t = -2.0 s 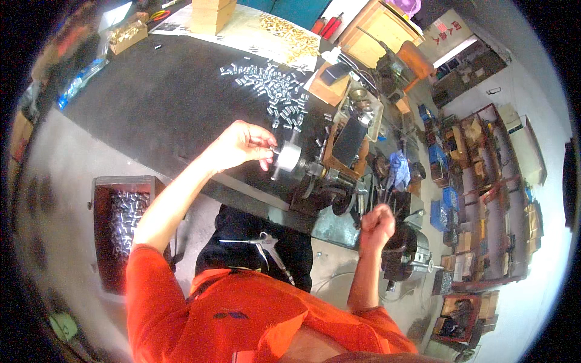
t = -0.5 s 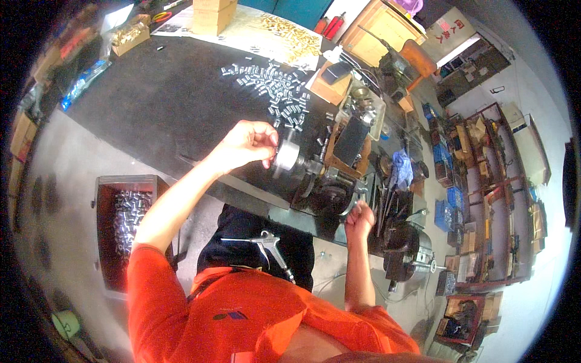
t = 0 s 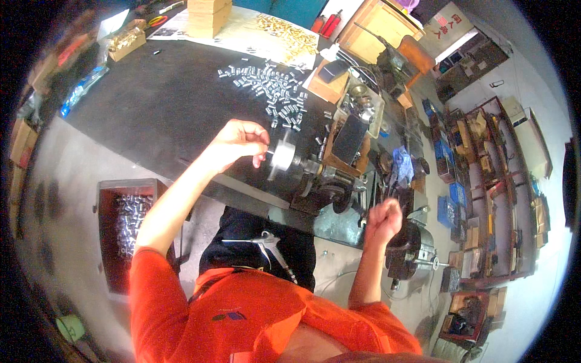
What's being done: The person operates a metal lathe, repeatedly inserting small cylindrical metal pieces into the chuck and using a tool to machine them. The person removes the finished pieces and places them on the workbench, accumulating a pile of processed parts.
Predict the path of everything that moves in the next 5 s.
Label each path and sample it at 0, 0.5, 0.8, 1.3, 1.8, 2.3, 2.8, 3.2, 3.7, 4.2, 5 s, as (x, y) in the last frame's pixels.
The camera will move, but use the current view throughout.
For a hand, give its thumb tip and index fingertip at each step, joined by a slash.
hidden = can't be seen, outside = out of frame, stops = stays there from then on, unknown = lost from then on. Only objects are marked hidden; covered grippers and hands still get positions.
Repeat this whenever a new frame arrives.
small silver metal cylinder: (270, 152) (183, 179) hidden hidden hidden hidden hidden hidden hidden hidden hidden
small silver metal cylinder: hidden hidden hidden hidden (267, 137) (275, 151) (276, 152) (273, 153) (276, 150) (273, 152) (240, 155)
lathe hand crank: (385, 209) (379, 181) (360, 219) (352, 212) (350, 214) (358, 213) (383, 184) (360, 214) (383, 190) (364, 184) (377, 181)
left hand: (265, 148)/(266, 146) (182, 175)/(177, 176) (146, 204)/(145, 201) (309, 143)/(316, 137) (270, 143)/(273, 138) (269, 148)/(273, 147) (272, 152)/(275, 150) (269, 150)/(271, 148) (273, 151)/(276, 148) (271, 146)/(274, 145) (240, 151)/(241, 151)
right hand: (395, 204)/(387, 207) (392, 172)/(387, 170) (369, 213)/(361, 215) (358, 207)/(355, 205) (359, 208)/(356, 207) (366, 208)/(362, 206) (399, 173)/(393, 174) (367, 206)/(365, 207) (402, 182)/(396, 184) (370, 173)/(365, 172) (391, 172)/(385, 169)

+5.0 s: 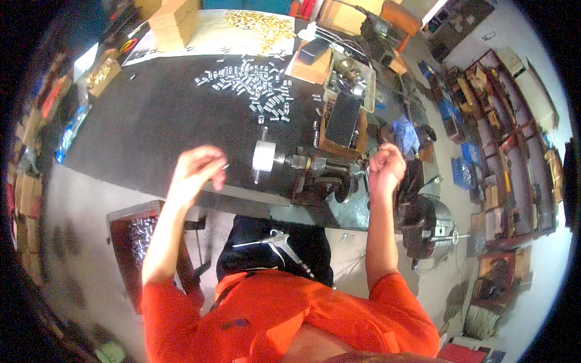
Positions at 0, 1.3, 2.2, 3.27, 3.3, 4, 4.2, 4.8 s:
small silver metal cylinder: (316, 142) (316, 142) (239, 140) (254, 155) stops
lathe hand crank: (378, 161) (356, 202) (358, 200) (364, 202) (364, 202) (368, 203) (380, 198) (369, 161)
left hand: (223, 162)/(224, 161) (312, 150)/(310, 138) (241, 145)/(236, 135) (251, 146)/(247, 150) (252, 146)/(249, 150) (252, 153)/(254, 149) stops
right hand: (391, 148)/(384, 146) (367, 198)/(362, 197) (370, 193)/(365, 192) (373, 193)/(370, 192) (373, 193)/(370, 192) (376, 195)/(372, 193) (391, 191)/(387, 191) (380, 149)/(375, 147)

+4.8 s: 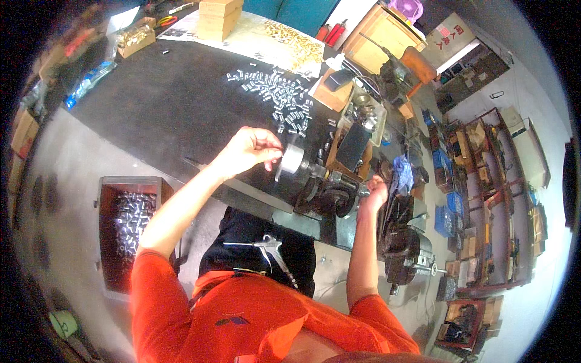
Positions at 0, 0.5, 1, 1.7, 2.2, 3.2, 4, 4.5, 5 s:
small silver metal cylinder: (281, 155) (279, 156) (280, 155) (274, 154) (248, 162) hidden hidden hidden hidden
small silver metal cylinder: (326, 146) (326, 146) (326, 146) (326, 146) (326, 146) hidden (271, 146) (280, 154) (278, 154)
lathe hand crank: (368, 188) (383, 200) (382, 192) (378, 189) (353, 214) (352, 222) (352, 221) (360, 223) (381, 210)
left hand: (280, 152)/(281, 153) (277, 153)/(280, 150) (277, 155)/(280, 151) (274, 152)/(276, 149) (245, 158)/(246, 155) (303, 150)/(306, 146) (263, 143)/(268, 141) (274, 152)/(278, 150) (274, 154)/(279, 152)
right hand: (379, 179)/(375, 176) (399, 191)/(392, 196) (398, 183)/(391, 183) (389, 181)/(387, 179) (359, 210)/(357, 208) (356, 217)/(355, 214) (363, 215)/(359, 213) (368, 218)/(364, 215) (394, 201)/(388, 201)

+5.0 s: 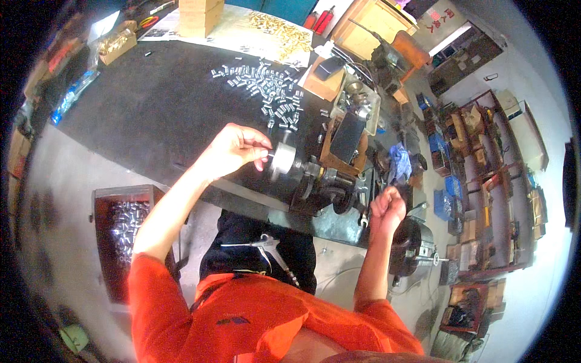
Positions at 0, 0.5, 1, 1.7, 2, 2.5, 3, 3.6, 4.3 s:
lathe hand crank: (381, 203) (358, 195) (378, 178) (359, 211) (369, 177) (354, 210) (352, 213) stops
left hand: (266, 153)/(271, 151) (269, 155)/(272, 150) (269, 154)/(273, 149) (268, 152)/(271, 148) (264, 149)/(270, 145) (259, 148)/(263, 147) (130, 225)/(130, 221) (307, 142)/(312, 135) (268, 140)/(270, 142)
right hand: (393, 194)/(388, 195) (362, 186)/(358, 186) (393, 166)/(387, 164) (367, 206)/(363, 211) (379, 164)/(374, 163) (363, 204)/(357, 203) (361, 205)/(355, 204) stops

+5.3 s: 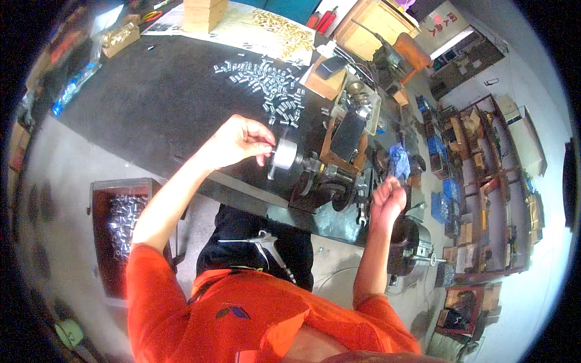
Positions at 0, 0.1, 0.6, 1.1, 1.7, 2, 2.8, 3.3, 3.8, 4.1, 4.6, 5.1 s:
small silver metal cylinder: hidden hidden hidden hidden hidden hidden hidden hidden hidden hidden (299, 128) (271, 150)
lathe hand crank: (383, 192) (380, 180) (367, 217) (383, 197) (372, 175) (373, 221) (351, 208) stops
left hand: (271, 149)/(274, 147) (271, 149)/(274, 147) (273, 147)/(276, 144) (271, 150)/(273, 145) (266, 148)/(269, 142) (262, 148)/(264, 143) (150, 190)/(149, 185) (318, 127)/(313, 126) (320, 126)/(320, 122) (323, 129)/(320, 125) (295, 125)/(298, 124) (265, 147)/(270, 143)
right hand: (397, 181)/(390, 182) (395, 168)/(390, 166) (376, 208)/(371, 211) (400, 189)/(392, 190) (384, 165)/(379, 162) (386, 213)/(379, 212) (366, 199)/(354, 199) (364, 204)/(353, 204) (360, 207)/(351, 204) (360, 208)/(353, 204) (361, 208)/(355, 205) (363, 205)/(359, 202)

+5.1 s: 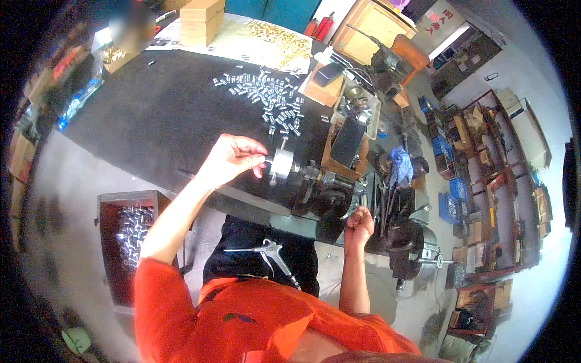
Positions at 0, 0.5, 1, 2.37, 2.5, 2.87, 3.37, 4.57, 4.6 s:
small silver metal cylinder: hidden hidden hidden hidden hidden (327, 120) (327, 120) (321, 128) (320, 130)
lathe hand crank: (355, 217) (384, 204) (359, 203) (379, 186) (384, 206) (357, 218) stops
left hand: (263, 158)/(267, 154) (268, 159)/(271, 157) (269, 160)/(271, 156) (262, 157)/(265, 153) (261, 158)/(264, 154) (254, 161)/(255, 157) (135, 230)/(132, 230) (315, 132)/(314, 128) (313, 134)/(312, 131)
right hand: (366, 210)/(361, 208) (398, 194)/(392, 198) (366, 194)/(361, 193) (395, 179)/(388, 176) (403, 199)/(395, 198) (368, 209)/(362, 209) (368, 209)/(356, 210) stops

